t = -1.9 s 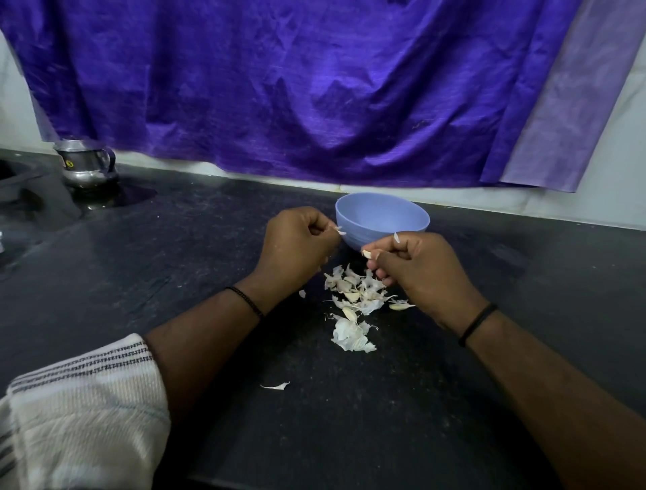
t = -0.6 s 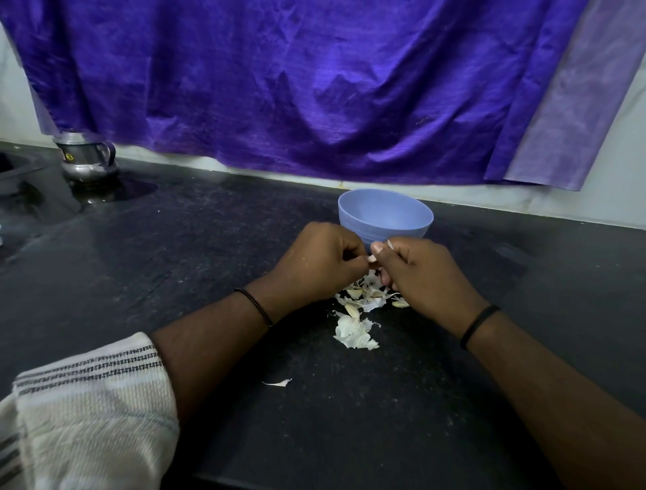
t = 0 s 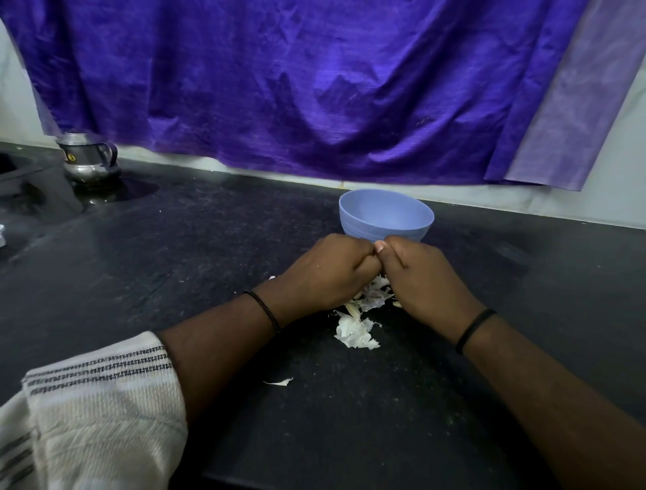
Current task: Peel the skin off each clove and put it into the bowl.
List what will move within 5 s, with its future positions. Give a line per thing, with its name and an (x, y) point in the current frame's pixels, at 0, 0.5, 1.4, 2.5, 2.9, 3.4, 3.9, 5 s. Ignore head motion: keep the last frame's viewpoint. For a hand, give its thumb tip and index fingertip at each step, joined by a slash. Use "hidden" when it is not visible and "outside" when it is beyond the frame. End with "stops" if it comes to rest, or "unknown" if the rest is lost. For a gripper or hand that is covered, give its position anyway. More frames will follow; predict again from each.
small garlic clove: hidden hidden (373, 238) (372, 239) (373, 242) (371, 243) stops
left hand: (377, 254)/(358, 275) (373, 243)/(361, 266) (361, 241)/(357, 254) (346, 238)/(355, 260) (359, 254)/(343, 270) (366, 244)/(366, 247) (364, 253)/(364, 259) (363, 250)/(365, 255)
right hand: (377, 241)/(385, 270) (377, 239)/(388, 264) (381, 228)/(377, 249) (379, 240)/(367, 233) (381, 242)/(372, 237) (378, 245)/(374, 239) (371, 251)/(368, 243) (373, 253)/(367, 239)

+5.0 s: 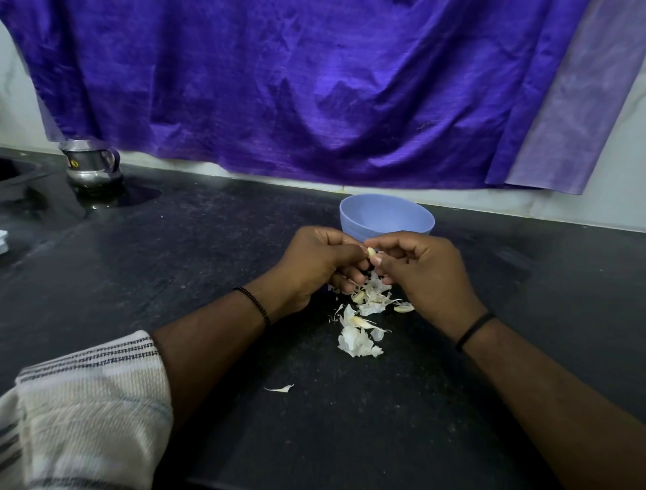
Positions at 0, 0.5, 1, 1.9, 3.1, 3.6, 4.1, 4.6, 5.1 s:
right hand: (375, 258)/(368, 244) (372, 256)/(366, 245) (374, 257)/(373, 246) (377, 257)/(375, 244) (372, 257)/(374, 248) (373, 264)/(371, 256) (371, 263)/(371, 257) (377, 254)/(368, 243) (380, 248)/(375, 238)

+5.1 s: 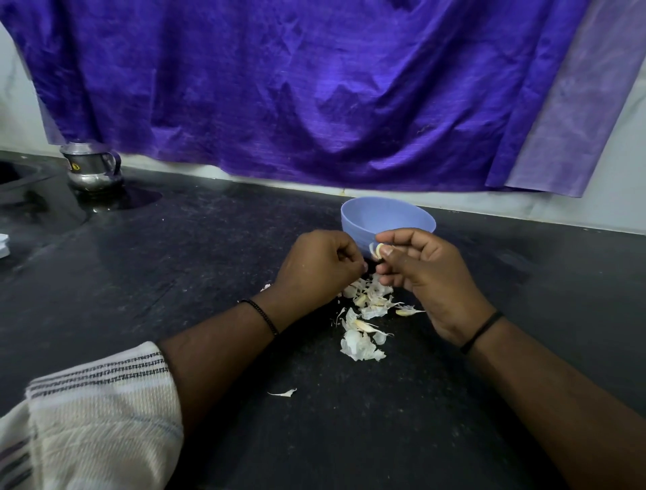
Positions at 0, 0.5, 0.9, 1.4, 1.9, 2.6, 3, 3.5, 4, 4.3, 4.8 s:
small garlic clove: (380, 251) (371, 251) (374, 254) (367, 245) (377, 250) (388, 218) hidden hidden hidden hidden hidden
long pointed garlic clove: (406, 311) (406, 311) (406, 311) (406, 311) (406, 311) (406, 311) (406, 311) (405, 312) (399, 277) (400, 261) (388, 250)
left hand: (360, 262)/(358, 265) (369, 249)/(367, 256) (370, 253)/(371, 254) (357, 244)/(362, 247) (365, 246)/(366, 256) (343, 236)/(350, 255) (373, 261)/(361, 268) (377, 263)/(375, 268) (384, 272)/(391, 264) (385, 265)/(389, 258) (380, 254)/(380, 256)
right hand: (381, 251)/(377, 242) (378, 256)/(379, 252) (378, 255)/(381, 255) (384, 245)/(378, 256) (375, 254)/(377, 243) (392, 215)/(390, 215) (391, 232)/(394, 237) (401, 323)/(403, 309) (400, 272)/(399, 265) (403, 250)/(402, 252) (396, 249)/(392, 250)

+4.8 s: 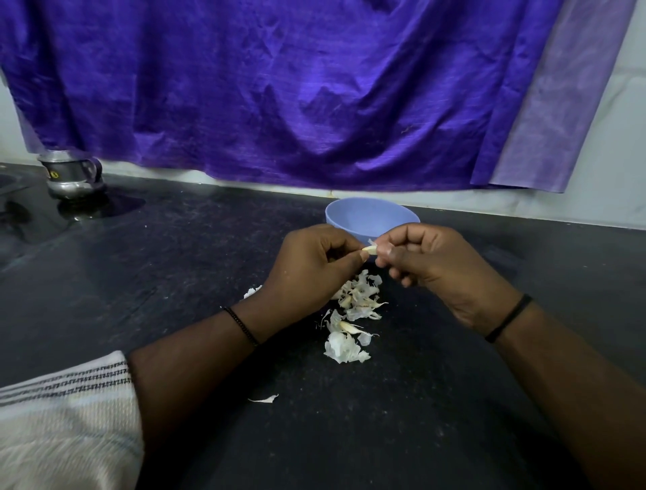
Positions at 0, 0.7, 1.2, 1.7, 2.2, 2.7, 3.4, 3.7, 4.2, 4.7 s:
left hand: (364, 254)/(363, 256) (354, 254)/(357, 258) (353, 254)/(356, 257) (352, 250)/(356, 256) (348, 257)/(359, 259) (350, 247)/(356, 252) (354, 248)/(358, 254) (354, 250)/(356, 260) (342, 248)/(349, 243) (356, 249)/(357, 248)
right hand: (379, 248)/(375, 250) (378, 249)/(376, 254) (372, 255)/(373, 258) (368, 254)/(371, 260) (367, 256)/(367, 260) (368, 249)/(365, 250) (368, 247)/(365, 248) (373, 241)/(370, 238) stops

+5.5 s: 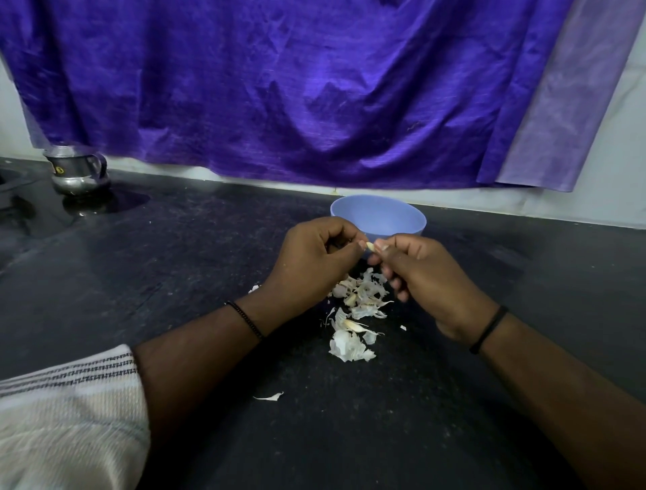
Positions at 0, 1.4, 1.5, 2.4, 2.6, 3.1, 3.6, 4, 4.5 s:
long pointed garlic clove: (370, 245) (374, 242) (374, 241) (368, 244) (371, 245) (404, 226) (375, 242) stops
right hand: (377, 240)/(368, 263) (381, 234)/(370, 258) (381, 234)/(370, 257) (370, 248)/(367, 238) (377, 239)/(371, 239) (406, 217)/(392, 220) (381, 243)/(377, 243) (379, 251)/(374, 251) (378, 249)/(374, 245)

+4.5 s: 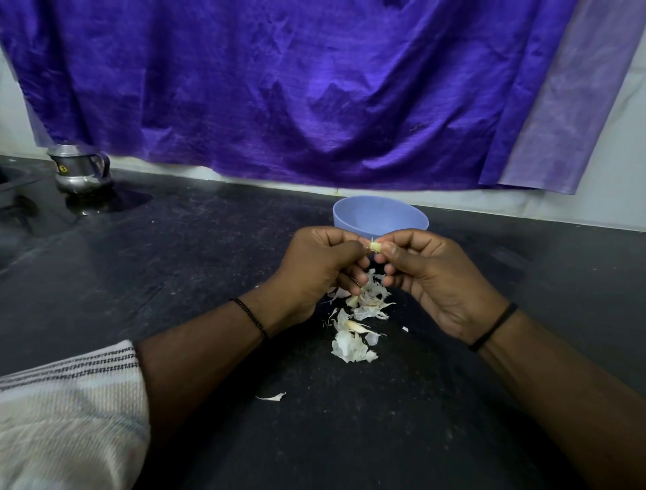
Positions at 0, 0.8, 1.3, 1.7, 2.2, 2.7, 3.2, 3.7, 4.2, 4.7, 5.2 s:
long pointed garlic clove: (376, 247) (369, 245) (388, 235) (403, 222) (380, 237) (373, 244) (377, 241) (378, 241) (380, 229) (375, 240) (367, 238)
left hand: (366, 249)/(370, 253) (364, 246)/(366, 255) (360, 244)/(363, 250) (353, 242)/(353, 255) (364, 240)/(365, 244) (360, 245)/(359, 253) (362, 250)/(364, 254) (366, 250)/(372, 255) (356, 251)/(347, 266) (355, 239)/(357, 248) (362, 245)/(359, 243)
right hand: (381, 250)/(376, 246) (375, 244)/(374, 241) (400, 224)/(392, 223) (414, 211)/(408, 210) (388, 229)/(379, 226) (381, 240)/(375, 247) (384, 240)/(374, 245) (382, 240)/(374, 243) (390, 231)/(374, 231) (384, 247)/(377, 237) (393, 231)/(385, 242)

